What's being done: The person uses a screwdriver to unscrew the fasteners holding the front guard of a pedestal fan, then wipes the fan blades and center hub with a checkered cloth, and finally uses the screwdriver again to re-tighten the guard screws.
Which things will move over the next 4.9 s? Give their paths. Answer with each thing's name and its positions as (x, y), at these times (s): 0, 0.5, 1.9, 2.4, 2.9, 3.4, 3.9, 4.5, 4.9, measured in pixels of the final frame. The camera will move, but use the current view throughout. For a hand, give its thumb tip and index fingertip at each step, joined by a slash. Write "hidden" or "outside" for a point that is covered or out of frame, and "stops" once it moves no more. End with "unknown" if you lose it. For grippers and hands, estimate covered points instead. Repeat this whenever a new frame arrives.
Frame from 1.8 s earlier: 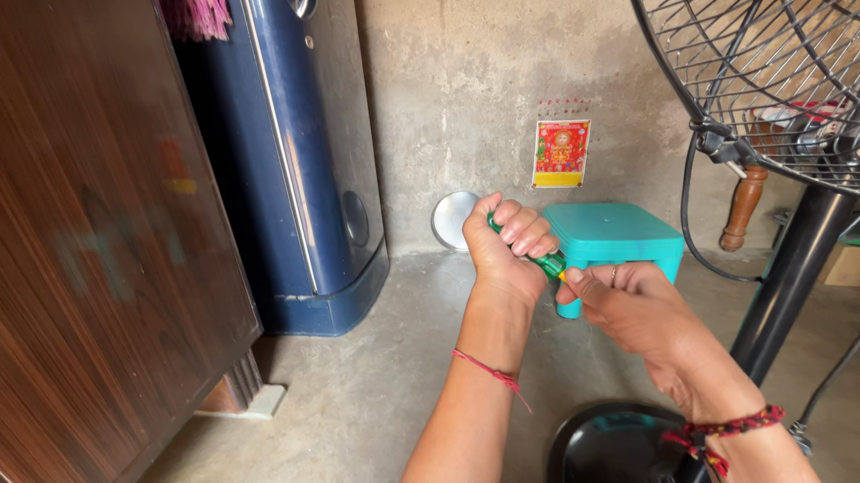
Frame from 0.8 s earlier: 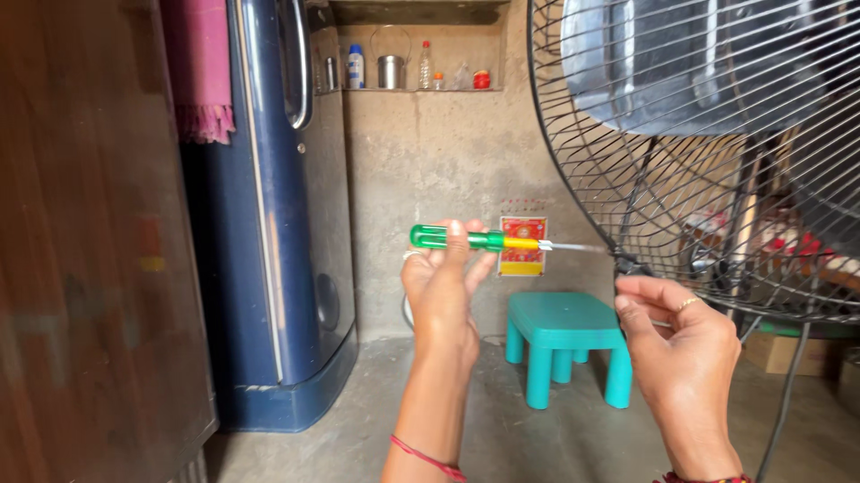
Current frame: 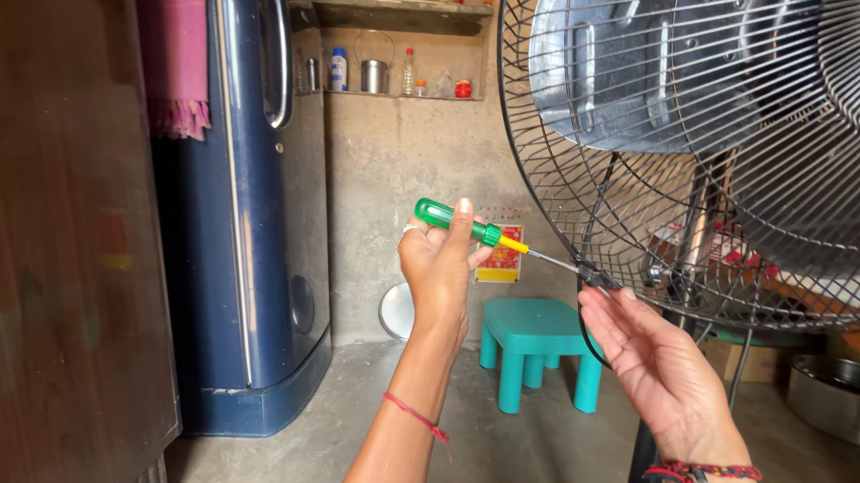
green screwdriver handle: (458, 223) (462, 211) (461, 225) (456, 222) (456, 191) (462, 224) (455, 224) (479, 199) (448, 214)
metal screwdriver shaft with yellow sleeve: (537, 255) (535, 250) (535, 253) (531, 254) (556, 258) (538, 255) (532, 254) (546, 247) (522, 252)
left hand: (465, 203)/(457, 211) (470, 193)/(466, 200) (464, 209)/(463, 207) (460, 198)/(465, 203) (455, 148)/(475, 195) (454, 178)/(454, 220) (447, 181)/(461, 214) (487, 148)/(473, 200) (452, 164)/(447, 208)
right hand: (629, 296)/(613, 295) (610, 285)/(595, 282) (603, 284)/(598, 284) (600, 289)/(590, 284) (598, 287)/(593, 286) (603, 289)/(601, 288) (604, 288)/(598, 286) (608, 290)/(607, 285) (562, 308)/(545, 293)

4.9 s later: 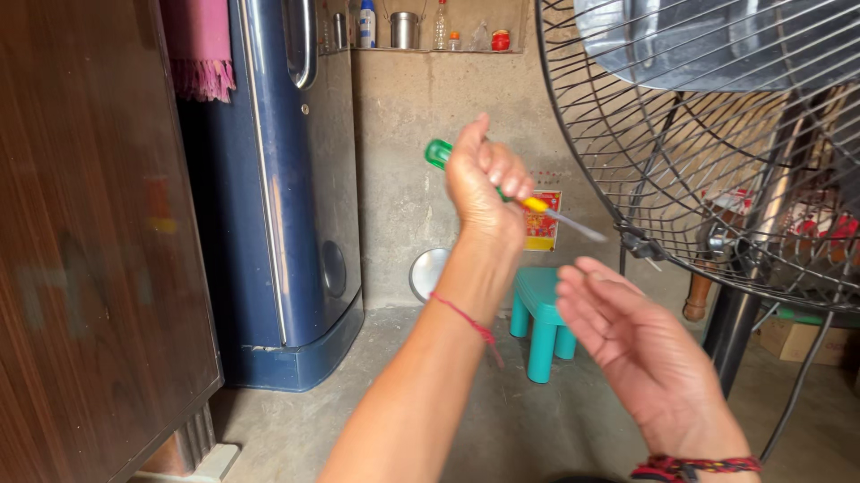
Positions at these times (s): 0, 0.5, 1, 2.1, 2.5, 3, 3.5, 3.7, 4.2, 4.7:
green screwdriver handle: (474, 174) (506, 194) (492, 224) (435, 274) (437, 275) (450, 279) (474, 281) (477, 277) (490, 292) (519, 267)
metal screwdriver shaft with yellow sleeve: (558, 217) (539, 255) (539, 303) (562, 290) (542, 301) (533, 304) (536, 324) (519, 329) (529, 345) (554, 336)
left hand: (480, 117)/(473, 168) (537, 150)/(517, 188) (457, 181)/(489, 198) (404, 263)/(421, 260) (405, 268)/(423, 263) (420, 264)/(434, 266) (449, 257)/(456, 257) (448, 249)/(456, 243) (455, 258)/(489, 281) (496, 227)/(516, 255)
right hand: (601, 281)/(581, 264) (541, 261)/(542, 243) (515, 271)/(514, 278) (541, 291)/(537, 275) (533, 299)/(522, 288) (522, 304)/(514, 286) (543, 324)/(538, 332) (530, 338)/(529, 345) (538, 354)/(530, 375) (569, 329)/(556, 337)

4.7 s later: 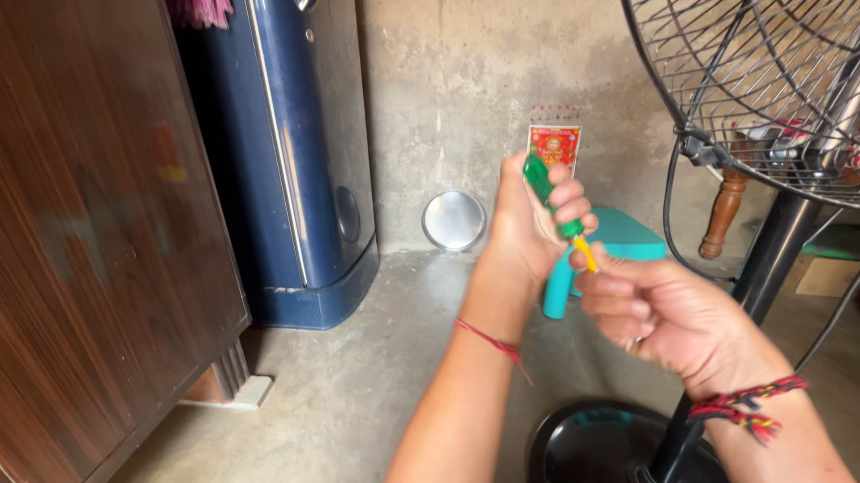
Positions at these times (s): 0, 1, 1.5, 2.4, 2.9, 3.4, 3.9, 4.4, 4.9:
green screwdriver handle: (552, 195) (549, 209) (496, 126) (543, 89) (550, 92) (571, 83) (556, 86) (555, 91) (533, 60)
metal screwdriver shaft with yellow sleeve: (590, 262) (603, 233) (591, 167) (629, 126) (621, 116) (619, 113) (621, 122) (631, 129) (660, 141)
left hand: (528, 152)/(551, 181) (513, 173)/(526, 172) (480, 94)/(485, 97) (534, 58)/(544, 54) (519, 54)/(565, 79) (523, 52)/(575, 75) (522, 40)/(560, 86) (507, 52)/(536, 44) (512, 29)/(524, 15)
right hand: (606, 254)/(591, 263) (611, 242)/(610, 239) (672, 210)/(660, 198) (740, 189)/(712, 186) (747, 198)/(728, 196) (755, 204)/(739, 204) (747, 197)/(743, 199) (728, 186)/(731, 195) (721, 180)/(720, 191)

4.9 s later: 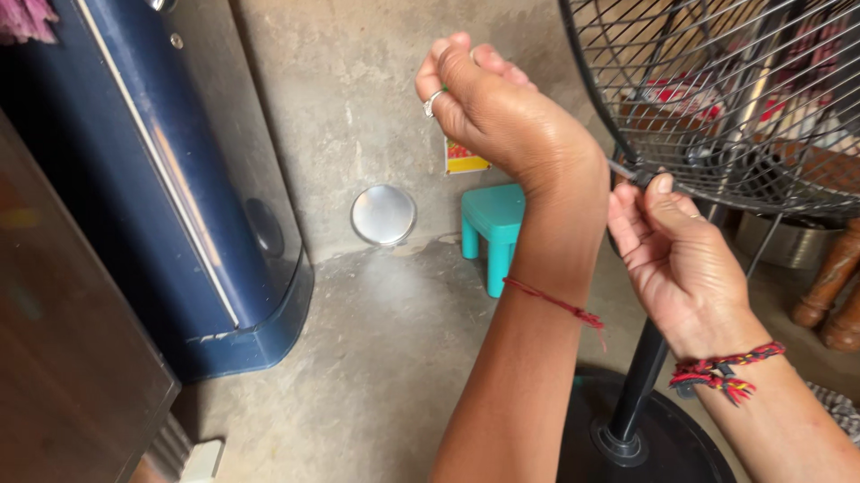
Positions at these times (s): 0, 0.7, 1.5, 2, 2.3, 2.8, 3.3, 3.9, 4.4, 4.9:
green screwdriver handle: (473, 86) (510, 97) (498, 109) (503, 102) (489, 127) (504, 104) (504, 104) (494, 110) (513, 81) (527, 92)
metal screwdriver shaft with yellow sleeve: (617, 168) (594, 152) (591, 157) (598, 152) (584, 161) (593, 155) (590, 152) (591, 157) (599, 148) (603, 153)
left hand: (446, 55)/(455, 35) (437, 27)/(474, 71) (419, 59)/(473, 84) (452, 25)/(472, 98) (394, 100)/(463, 105) (407, 49)/(472, 95) (448, 15)/(469, 88) (420, 41)/(475, 73) outside/(491, 66) (458, 8)/(505, 65)
right hand: (660, 183)/(661, 195) (656, 186)/(658, 191) (651, 192)/(643, 198) (652, 194)/(644, 194) (656, 193)/(647, 193) (674, 198)/(661, 192) (664, 197)/(657, 197) (650, 187)/(654, 192) (655, 185)/(652, 195) (650, 187)/(643, 192)

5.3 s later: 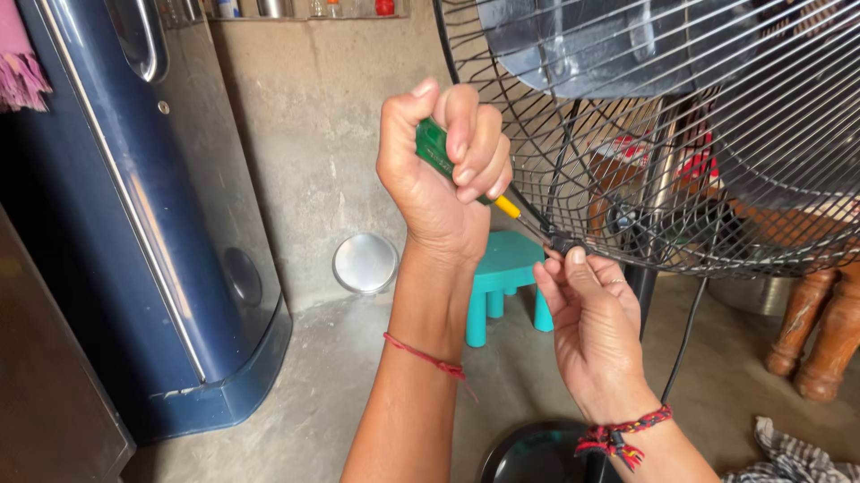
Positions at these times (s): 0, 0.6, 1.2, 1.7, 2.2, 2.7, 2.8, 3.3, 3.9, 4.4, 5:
green screwdriver handle: (451, 161) (395, 217) (445, 216) (506, 242) (513, 238) (524, 235) (523, 234) (520, 238) (522, 242) (467, 233) (420, 214)
metal screwdriver shaft with yellow sleeve: (521, 219) (485, 242) (478, 314) hidden hidden hidden hidden hidden hidden (479, 334) (467, 266)
left hand: (418, 82)/(442, 152) (331, 173)/(373, 204) (472, 159)/(458, 192) (556, 249)/(535, 240) (563, 241)/(539, 246) (570, 242)/(548, 246) (566, 243)/(546, 241) (561, 246)/(535, 249) (568, 245)/(530, 259) (519, 200)/(507, 210) (350, 140)/(410, 168)
right hand: (579, 252)/(574, 257) (558, 279)/(551, 270) (576, 265)/(577, 258) (570, 260)/(569, 259) (575, 259)/(568, 258) (591, 253)/(578, 245) (591, 255)/(582, 246) (588, 258)/(582, 256) (594, 258)/(584, 255) (591, 255)/(556, 263) (468, 272)/(459, 200)

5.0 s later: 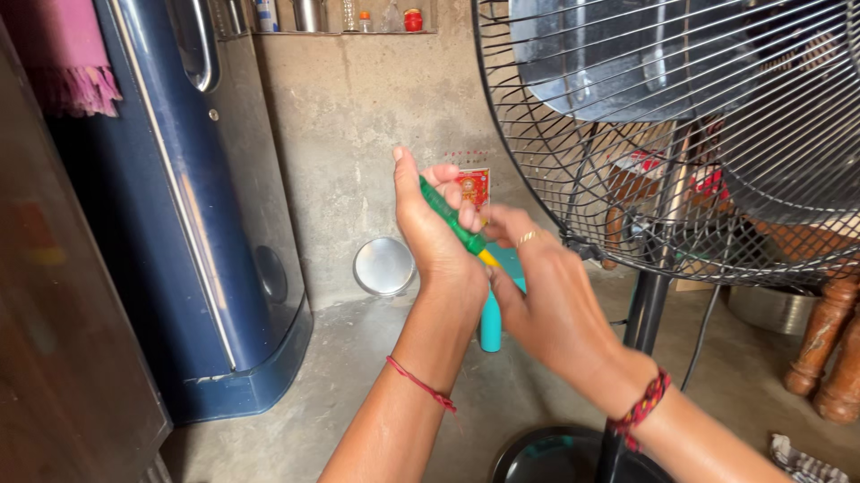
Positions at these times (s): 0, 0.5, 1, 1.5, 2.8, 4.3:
green screwdriver handle: (451, 217) (467, 193) (441, 161) (467, 184) (438, 190) (437, 212)
left hand: (395, 151)/(445, 177) (407, 141)/(459, 152) (501, 219)/(499, 197) (614, 252)/(606, 244) (597, 230)/(592, 237) (599, 244)/(591, 251)
right hand: (494, 270)/(488, 206) (487, 235)/(427, 89) (483, 204)/(377, 108) (496, 214)/(416, 162) (500, 226)/(430, 157) (444, 230)/(431, 206)

